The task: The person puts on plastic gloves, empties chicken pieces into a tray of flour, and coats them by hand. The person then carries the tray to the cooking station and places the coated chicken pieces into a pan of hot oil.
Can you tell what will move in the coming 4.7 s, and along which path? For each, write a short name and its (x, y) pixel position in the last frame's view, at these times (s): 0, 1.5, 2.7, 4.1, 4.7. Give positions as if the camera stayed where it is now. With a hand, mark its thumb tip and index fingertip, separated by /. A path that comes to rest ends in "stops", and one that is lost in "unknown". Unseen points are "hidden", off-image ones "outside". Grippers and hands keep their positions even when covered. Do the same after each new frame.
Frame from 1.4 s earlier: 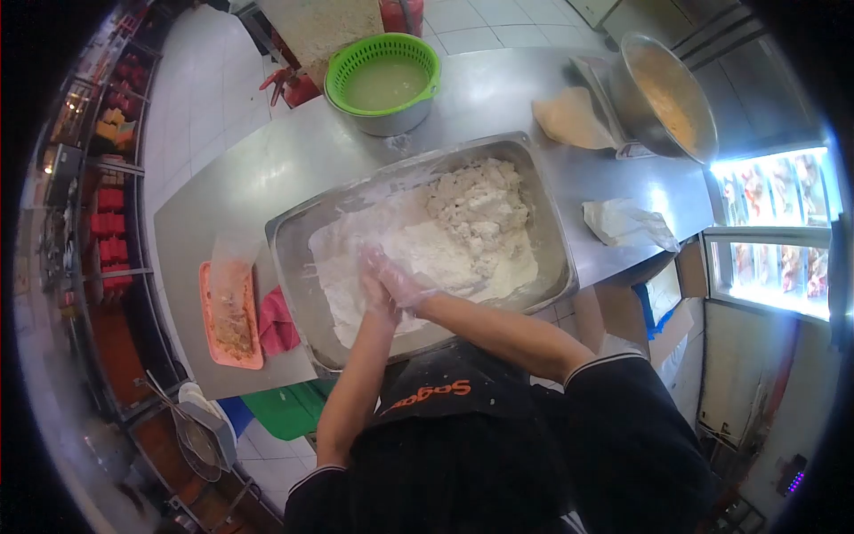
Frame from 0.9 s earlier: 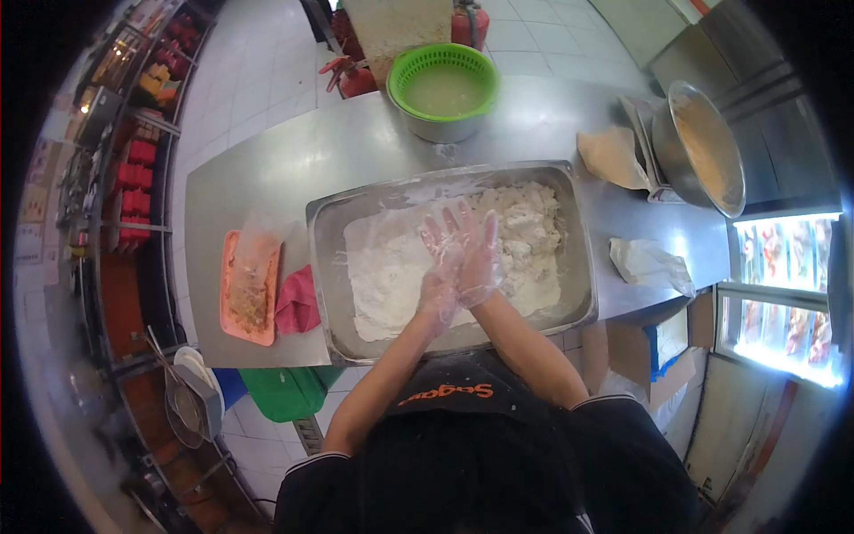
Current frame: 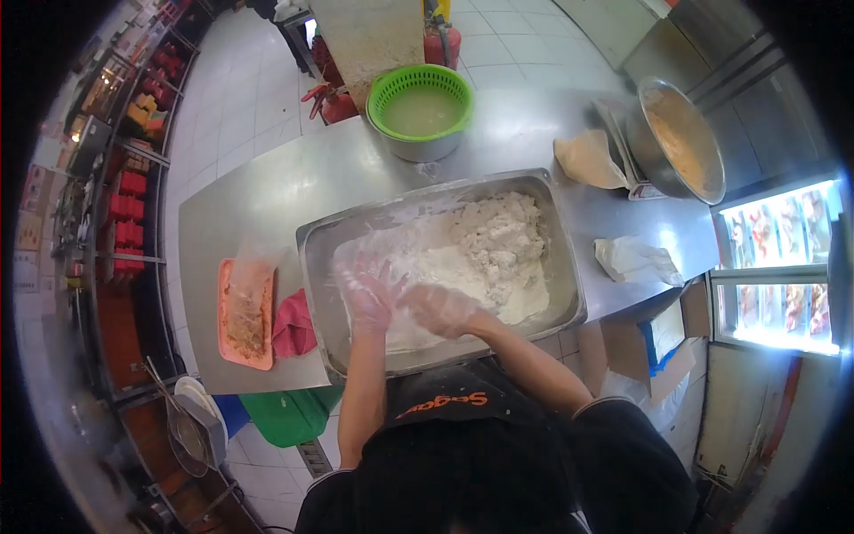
metal tray of flour: (442, 271) (361, 327) hidden outside outside
left hand: (347, 265)/(368, 248) (320, 350)/(314, 349) unknown
right hand: (408, 305)/(411, 303) (382, 264)/(388, 251) unknown

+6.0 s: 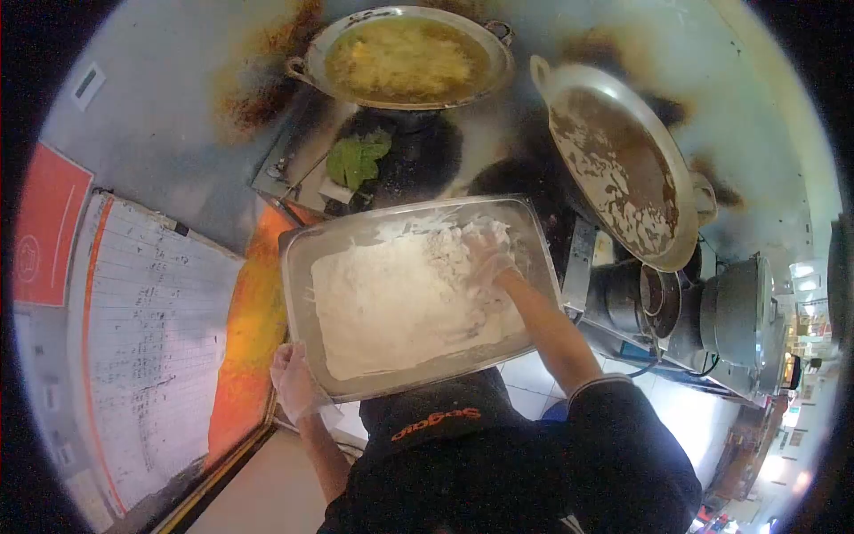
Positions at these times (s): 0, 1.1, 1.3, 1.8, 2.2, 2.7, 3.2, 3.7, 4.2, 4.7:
handful of floured chicken pieces: (483, 256) (497, 267) (550, 249) (639, 205) (610, 191) (600, 185) (600, 185) (600, 185) hidden hidden
handful of floured chicken pieces: hidden hidden hidden hidden hidden hidden hidden (478, 262) (493, 272) (484, 268)
right hand: (470, 279)/(468, 236) (497, 276)/(496, 248) (549, 259)/(547, 216) (639, 191)/(637, 170) (627, 184)/(626, 169) (461, 269)/(467, 248) (472, 269)/(460, 239) (490, 276)/(468, 256) (502, 273)/(489, 251) (484, 283)/(477, 245)

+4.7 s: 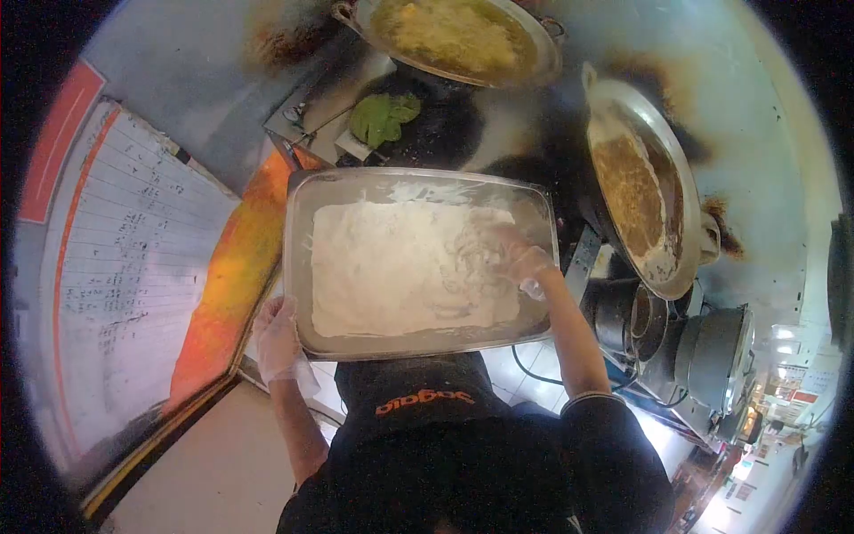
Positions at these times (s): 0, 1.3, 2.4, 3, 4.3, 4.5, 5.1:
handful of floured chicken pieces: (491, 254) (481, 256) (646, 242) (675, 267) (668, 245) (668, 245) hidden
right hand: (488, 268)/(488, 229) (482, 268)/(465, 246) (638, 244)/(653, 222) (694, 273)/(695, 255) (500, 281)/(491, 262) (496, 278)/(491, 257) (491, 279)/(490, 255)

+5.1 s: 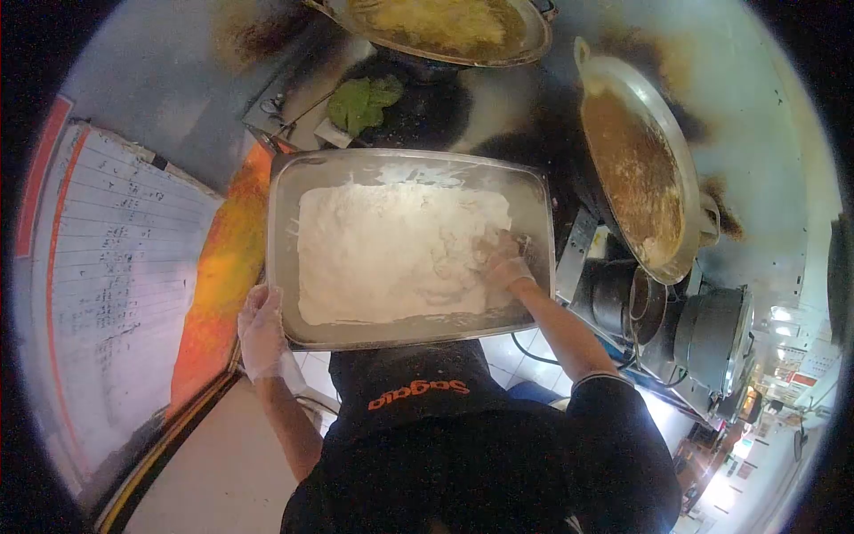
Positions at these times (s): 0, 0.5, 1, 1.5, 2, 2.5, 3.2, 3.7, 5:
handful of floured chicken pieces: (491, 251) (498, 243) (594, 217) (628, 191) hidden hidden hidden hidden hidden
right hand: (484, 264)/(483, 238) (492, 257)/(490, 241) (599, 248)/(601, 220) (634, 197)/(631, 172) (481, 223)/(476, 210) (476, 245)/(476, 233) (467, 250)/(463, 246) (478, 260)/(477, 245) (444, 271)/(441, 250)

